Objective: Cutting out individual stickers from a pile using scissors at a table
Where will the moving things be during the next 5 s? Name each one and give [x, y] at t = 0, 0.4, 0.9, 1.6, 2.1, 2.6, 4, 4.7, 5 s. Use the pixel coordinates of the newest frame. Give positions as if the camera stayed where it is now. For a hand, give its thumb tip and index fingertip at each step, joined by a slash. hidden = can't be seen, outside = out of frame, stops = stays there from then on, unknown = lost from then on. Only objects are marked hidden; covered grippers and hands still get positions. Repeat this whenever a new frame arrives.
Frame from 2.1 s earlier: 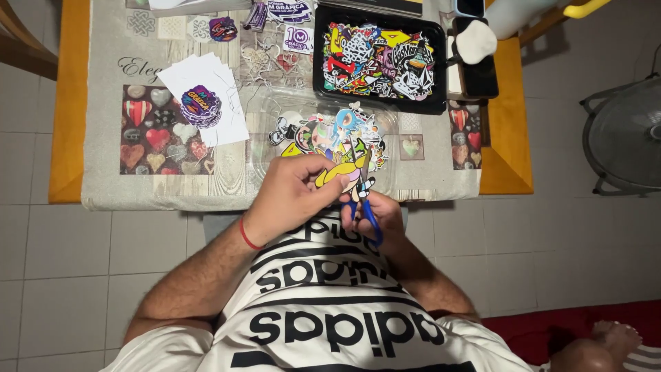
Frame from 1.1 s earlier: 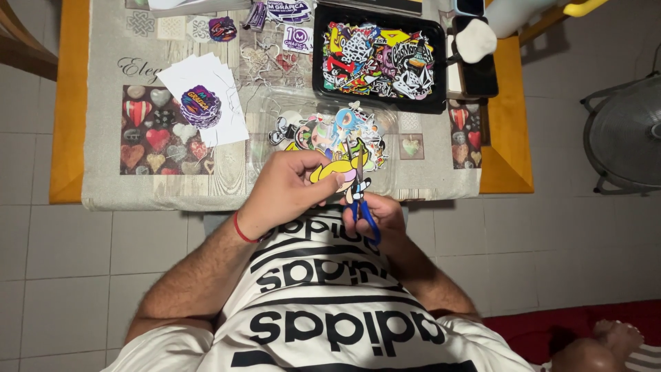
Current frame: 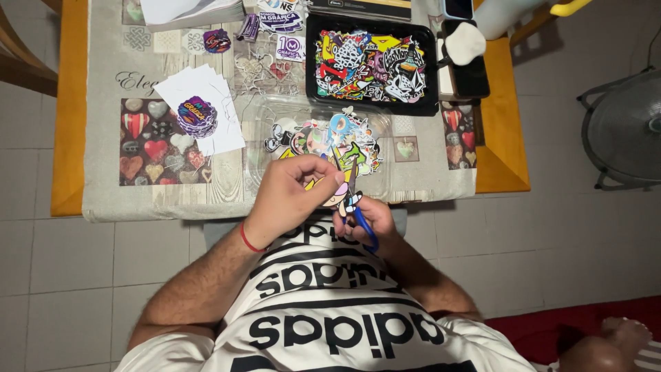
blonde cartoon girl sticker: [337, 192] [337, 193] [347, 194] [354, 193] [355, 195] [349, 188] [353, 193] [344, 196] [340, 196]
left hand: [341, 176]/[343, 177] [340, 176]/[343, 175] [339, 181]/[341, 178] [346, 186]/[349, 189] [347, 184]/[345, 186] [341, 168]/[341, 164] [342, 174]/[343, 175] [337, 175]/[341, 176] [334, 175]/[338, 179]
right hand: [355, 234]/[342, 221] [353, 234]/[341, 222] [352, 233]/[341, 225] [353, 228]/[337, 224] [349, 222]/[339, 222] [348, 219]/[340, 212] [352, 219]/[342, 217] [346, 221]/[341, 223] [344, 223]/[342, 227]

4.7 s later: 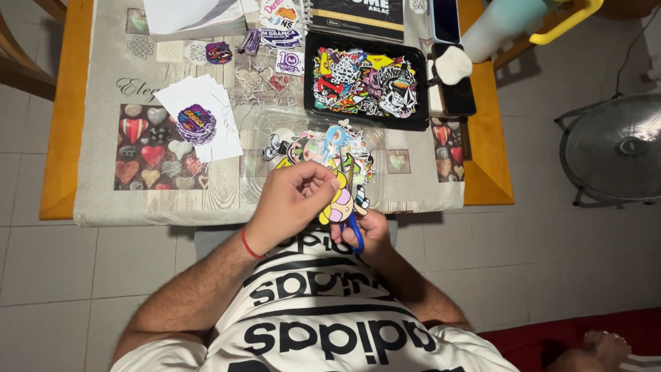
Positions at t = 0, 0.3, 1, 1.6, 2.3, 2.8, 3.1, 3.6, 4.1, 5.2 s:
blue-handled scissors: [350, 215] [348, 213] [353, 213] [350, 212] [346, 209] [346, 210] [346, 211] [345, 211] [370, 193] [438, 127]
blonde cartoon girl sticker: [340, 204] [336, 204] [341, 202] [335, 203] [328, 205] [324, 205] [324, 206] [323, 205] [323, 199] [391, 91]
left hand: [333, 183]/[337, 184] [331, 183]/[334, 187] [338, 181]/[342, 179] [333, 181]/[337, 182] [327, 182]/[330, 185] [327, 185]/[326, 190] [326, 185]/[327, 190] [327, 184]/[328, 188] [325, 182]/[327, 183] [279, 140]/[286, 135]
right hand: [340, 229]/[335, 231] [339, 231]/[335, 235] [342, 228]/[337, 226] [340, 231]/[339, 228] [339, 233]/[338, 229] [339, 236]/[342, 239] [339, 235]/[343, 240] [336, 235]/[339, 236] [348, 221]/[353, 192] [410, 137]/[431, 123]

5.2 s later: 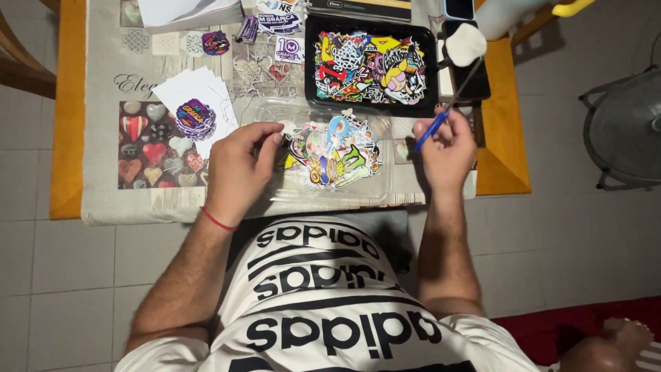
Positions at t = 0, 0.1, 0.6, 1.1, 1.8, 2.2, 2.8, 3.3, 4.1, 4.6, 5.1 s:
blue-handled scissors: [445, 113] [440, 126] [427, 144] [424, 144] [416, 138] [418, 139] [401, 140] [413, 140] [421, 133] [430, 131] [438, 134]
left hand: [275, 134]/[282, 128] [284, 140]/[287, 133] [313, 151]/[307, 153] [265, 10]/[270, 14] [288, 77]/[273, 78] [282, 59]/[280, 50] [277, 60]/[274, 75] [271, 58]/[272, 72] [257, 125]/[255, 104] [269, 130]/[264, 132] [289, 155]/[283, 154]
right hand: [416, 124]/[437, 109] [412, 141]/[433, 122] [402, 151]/[421, 135] [404, 153]/[416, 138] [394, 153]/[411, 134] [396, 153]/[410, 134] [384, 163]/[394, 137] [388, 159]/[402, 135] [395, 147]/[411, 128] [400, 142]/[422, 124] [402, 148]/[431, 122]

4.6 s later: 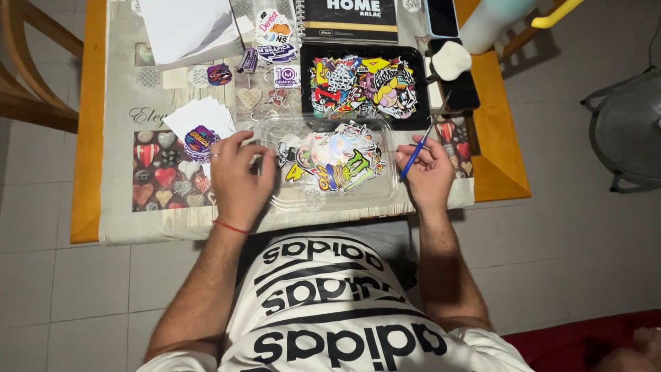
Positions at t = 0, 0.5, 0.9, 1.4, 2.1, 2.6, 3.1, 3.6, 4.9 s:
blue-handled scissors: [422, 143] [430, 145] [439, 148] [440, 148] [413, 161] [369, 173] [364, 178] [352, 188] [362, 193]
yellow number 46 sticker: [296, 173] [296, 173] [284, 154] [296, 160] [314, 185] [332, 176] [334, 175] [319, 174] hidden
left hand: [270, 151]/[265, 153] [289, 173]/[284, 172] [260, 155]/[259, 154] [271, 162]/[271, 157] [293, 167]/[298, 158] [335, 191]/[326, 178] [338, 187]/[333, 196] [321, 173]/[319, 186] [357, 244]/[359, 240]
right hand: [395, 155]/[415, 137] [397, 160]/[423, 134] [402, 166]/[432, 130] [404, 170]/[432, 130] [384, 185]/[401, 145] [341, 192]/[354, 162] [335, 196]/[349, 166] [327, 217]/[337, 172] [341, 225]/[340, 193]

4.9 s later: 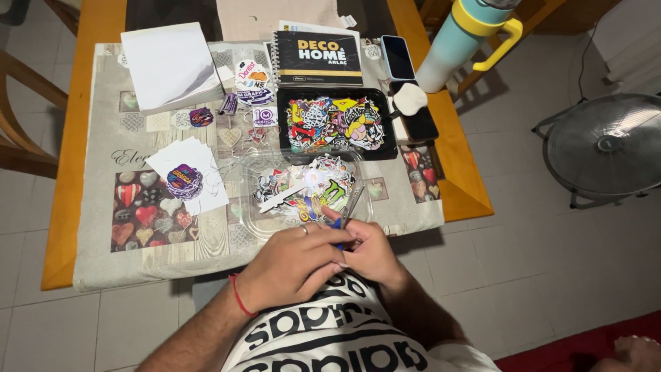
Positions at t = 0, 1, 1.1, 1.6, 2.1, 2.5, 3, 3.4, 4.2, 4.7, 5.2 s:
blue-handled scissors: [342, 220] [334, 231] [334, 231] [334, 233] [327, 240] [322, 238] stops
yellow number 46 sticker: hidden [328, 244] [328, 245] [316, 229] [307, 212] [305, 210] [304, 207] [304, 208] [303, 207] stops
left hand: [339, 266]/[342, 262] [321, 237]/[325, 234] [323, 231]/[327, 234] [316, 222]/[318, 231] [306, 211]/[307, 208] [302, 211]/[296, 198] [304, 209]/[294, 191] [307, 211]/[297, 191] [305, 211]/[296, 191] [305, 211]/[294, 192] [305, 206]/[292, 188]
right hand: [324, 252]/[322, 222] [325, 267]/[320, 223] [321, 265]/[318, 218] [323, 266]/[318, 227] [327, 271]/[310, 239] [322, 271]/[311, 237] [320, 270]/[311, 238] [317, 269]/[310, 238] stops

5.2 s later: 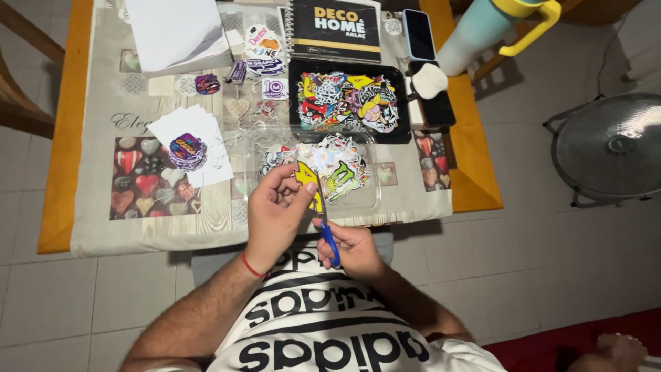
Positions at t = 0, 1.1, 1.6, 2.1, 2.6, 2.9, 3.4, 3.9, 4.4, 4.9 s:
blue-handled scissors: [324, 223] [331, 209] [328, 213] [327, 214] [325, 217] [326, 220] [328, 222] [329, 215] [338, 210] [330, 219]
yellow number 46 sticker: [309, 183] [293, 177] [297, 178] [300, 176] [301, 181] [303, 175] [305, 178] [307, 180] [289, 163] [310, 178]
left hand: [314, 186]/[301, 166] [291, 170]/[298, 169] [296, 171]/[303, 173] [299, 174]/[301, 172] [299, 175]/[304, 180] [299, 176]/[302, 183] [304, 177]/[307, 182] [305, 175]/[311, 176] [290, 164]/[279, 147] [306, 179]/[308, 167]
right hand: [318, 247]/[315, 221] [332, 227]/[317, 216] [325, 237]/[314, 217] [324, 239]/[314, 217] [323, 243]/[313, 220] [326, 246]/[313, 220] [327, 247]/[313, 221] [345, 239]/[313, 225] [361, 232]/[321, 221] [329, 246]/[319, 218]

